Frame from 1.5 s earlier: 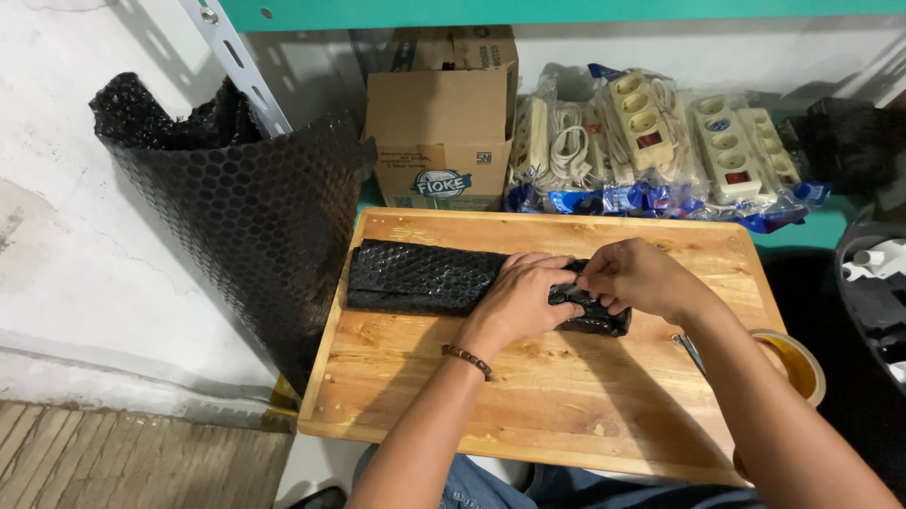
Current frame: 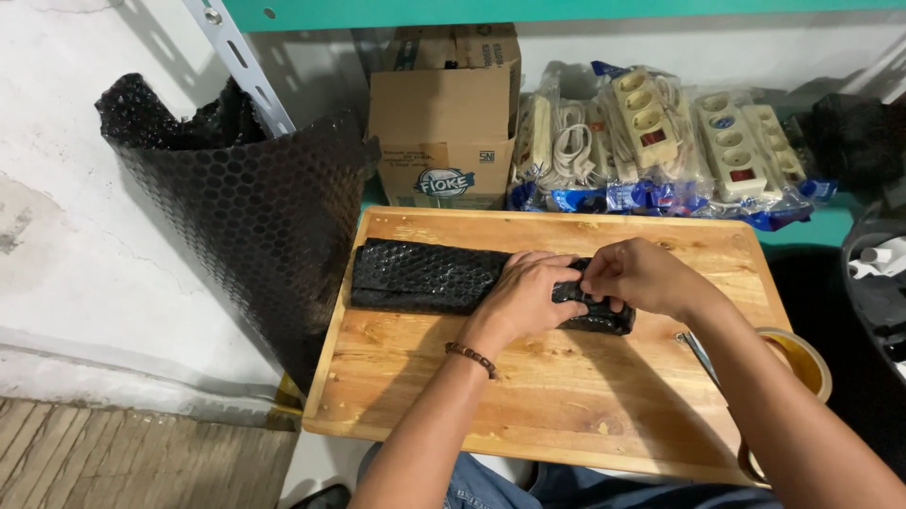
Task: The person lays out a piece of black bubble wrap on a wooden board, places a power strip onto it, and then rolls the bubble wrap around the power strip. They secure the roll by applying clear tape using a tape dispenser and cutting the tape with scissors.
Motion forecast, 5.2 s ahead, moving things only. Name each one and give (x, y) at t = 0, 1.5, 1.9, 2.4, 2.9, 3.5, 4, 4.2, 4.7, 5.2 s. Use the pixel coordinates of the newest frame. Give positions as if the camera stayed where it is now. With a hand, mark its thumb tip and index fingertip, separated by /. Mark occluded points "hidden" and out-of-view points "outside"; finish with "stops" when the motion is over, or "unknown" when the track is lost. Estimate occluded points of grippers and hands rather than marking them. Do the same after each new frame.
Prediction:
left hand: (581, 312)/(580, 280) (581, 311)/(587, 278) (578, 311)/(583, 276) (561, 282)/(547, 278) (557, 280)/(549, 286) (554, 286)/(541, 257) (560, 281)/(549, 255) (556, 278)/(551, 258) (554, 278)/(550, 258) (542, 332)/(533, 253)
right hand: (590, 293)/(588, 288) (582, 298)/(617, 264) (581, 293)/(625, 261) (574, 298)/(613, 266) (577, 298)/(613, 267) (576, 294)/(613, 269) (568, 281)/(607, 258) (565, 271)/(570, 253) (572, 272)/(575, 255) (664, 303)/(680, 285)

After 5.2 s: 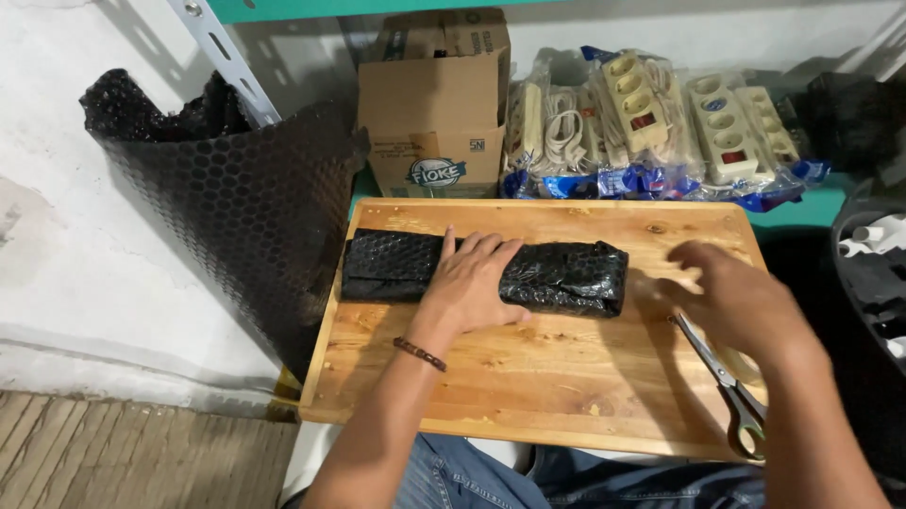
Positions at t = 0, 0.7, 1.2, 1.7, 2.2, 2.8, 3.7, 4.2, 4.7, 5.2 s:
roll of clear tape: (743, 361) (760, 359) (713, 316) (620, 287) (570, 272) (556, 276) (530, 315) (496, 392) (524, 377) (560, 367)
left hand: (531, 318)/(522, 240) (568, 309)/(539, 235) (621, 307)/(616, 316) (624, 301)/(623, 307) (580, 246)/(578, 268) (578, 252)/(573, 274) (536, 260)/(547, 289) (376, 269)/(326, 267) (496, 317)/(493, 238) (544, 278)/(479, 240)
right hand: (650, 284)/(667, 267) (717, 309)/(737, 305) (685, 285)/(701, 277) (618, 256)/(623, 254) (604, 289)/(596, 272) (592, 289)/(596, 289) (579, 324)/(581, 320) (539, 347)/(536, 348) (559, 340)/(551, 337) (589, 330)/(582, 324)

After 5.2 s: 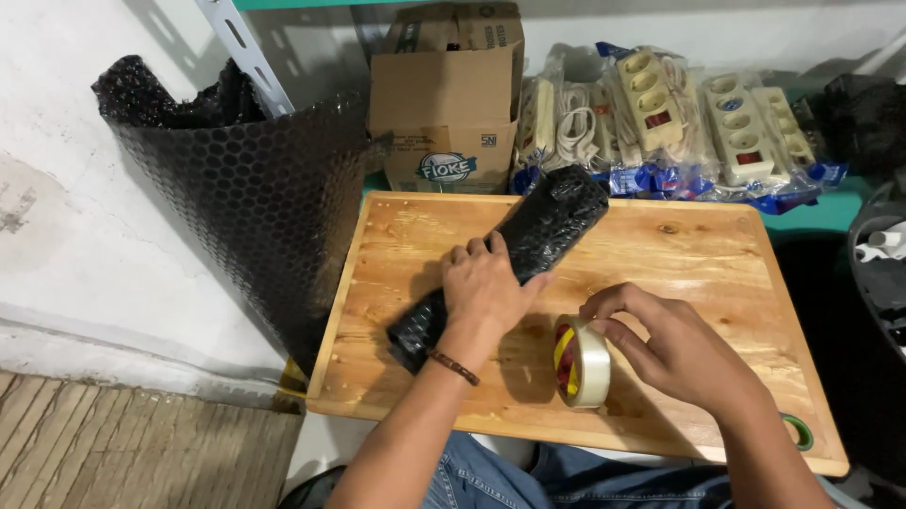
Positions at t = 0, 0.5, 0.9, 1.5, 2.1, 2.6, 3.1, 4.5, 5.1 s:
black bubble-wrapped package: (501, 266) (539, 289) stops
roll of clear tape: (580, 361) (602, 335) (611, 303) (621, 242) (592, 101) (583, 99) stops
black and green scissors: (791, 430) (791, 430) (791, 430) (791, 430) (791, 430) (791, 430) (791, 430) (699, 323) (664, 288)
left hand: (555, 273)/(490, 234) (609, 320)/(595, 314) (647, 329)/(623, 331) (629, 246)/(632, 217) (601, 55)/(601, 51) (598, 53)/(598, 53) (596, 46)/(597, 44) (601, 55)/(594, 46) (600, 55)/(595, 45)
right hand: (602, 327)/(594, 320) (639, 298)/(639, 295) (656, 280)/(657, 279) (669, 194)/(675, 193) outside outside outside (630, 257)/(667, 282) (698, 327)/(685, 296)

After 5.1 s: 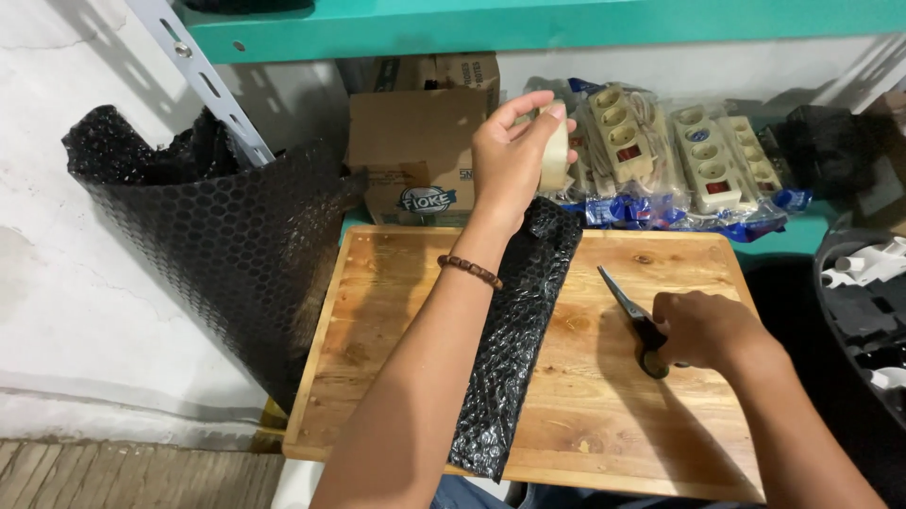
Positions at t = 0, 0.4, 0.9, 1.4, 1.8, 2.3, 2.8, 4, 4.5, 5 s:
roll of clear tape: (551, 147) (551, 146) (552, 146) (547, 148) (547, 150) (527, 177) (530, 171) (543, 182) (540, 182) (551, 188)
black and green scissors: (640, 322) (645, 290) (677, 154) (641, 92) (637, 90) (623, 129) (549, 237) (554, 256) stops
left hand: (563, 108)/(559, 96) (560, 109)/(555, 94) (558, 105)/(557, 100) (552, 104)/(559, 102) (553, 104)/(558, 105) (538, 137)/(543, 135) (535, 138)/(541, 130) (548, 149)/(551, 143) (547, 149)/(550, 142) (555, 152)/(555, 142)
right hand: (676, 360)/(663, 328) (668, 312)/(660, 310) (730, 198)/(697, 168) (699, 111)/(676, 84) (702, 103)/(674, 82) (668, 149)/(659, 136) (574, 256)/(569, 226) (580, 273)/(566, 244) (585, 225)/(575, 218) (579, 152)/(573, 143)

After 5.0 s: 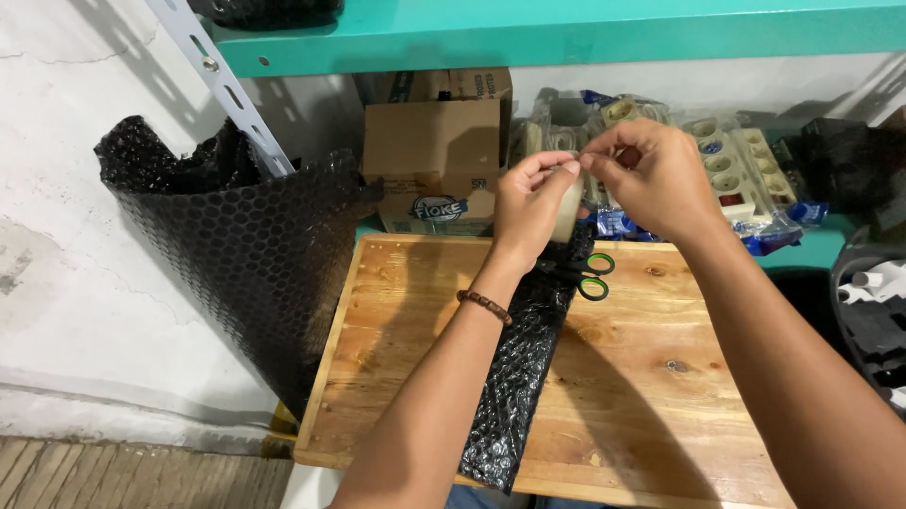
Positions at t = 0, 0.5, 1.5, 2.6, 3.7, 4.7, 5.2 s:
roll of clear tape: (565, 201) (593, 166) (601, 145) (600, 147) (595, 150) (593, 154) (588, 182)
black and green scissors: (568, 270) (568, 270) (568, 270) (568, 270) (769, 142) (701, 103) (686, 132)
left hand: (569, 165)/(569, 155) (594, 138)/(581, 125) (613, 123)/(604, 130) (609, 124)/(606, 137) (601, 118)/(596, 103) (603, 116)/(602, 110) (600, 145)/(600, 139)
right hand: (593, 166)/(588, 156) (632, 103)/(616, 109) (628, 19)/(631, 23) (634, 221)/(620, 218) (807, 178)/(776, 157) (762, 120)/(736, 89) (731, 155)/(722, 128)

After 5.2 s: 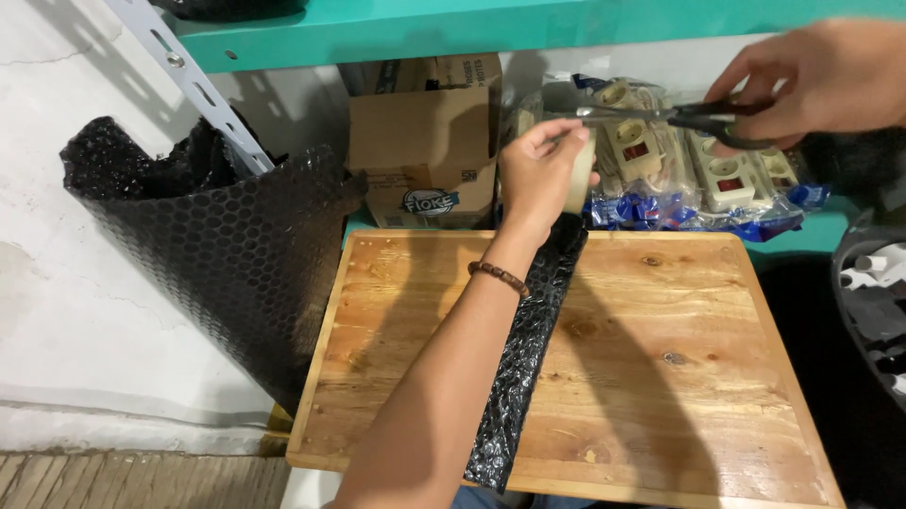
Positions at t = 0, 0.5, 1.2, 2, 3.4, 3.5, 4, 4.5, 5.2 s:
roll of clear tape: (576, 171) (596, 249) (616, 294) (618, 286) stops
black and green scissors: (677, 116) (670, 255) (649, 288) stops
left hand: (587, 132)/(588, 126) (613, 219)/(611, 214) (632, 273)/(628, 263) (632, 281)/(612, 245) (635, 286)/(615, 245) (636, 287)/(615, 244) stops
right hand: (724, 139)/(715, 110) (680, 270)/(677, 258) (656, 295)/(666, 273) (647, 250)/(631, 249) (636, 254)/(627, 263) (638, 256)/(628, 260) (642, 248)/(625, 244) (646, 258)/(634, 268) (643, 251)/(634, 260)

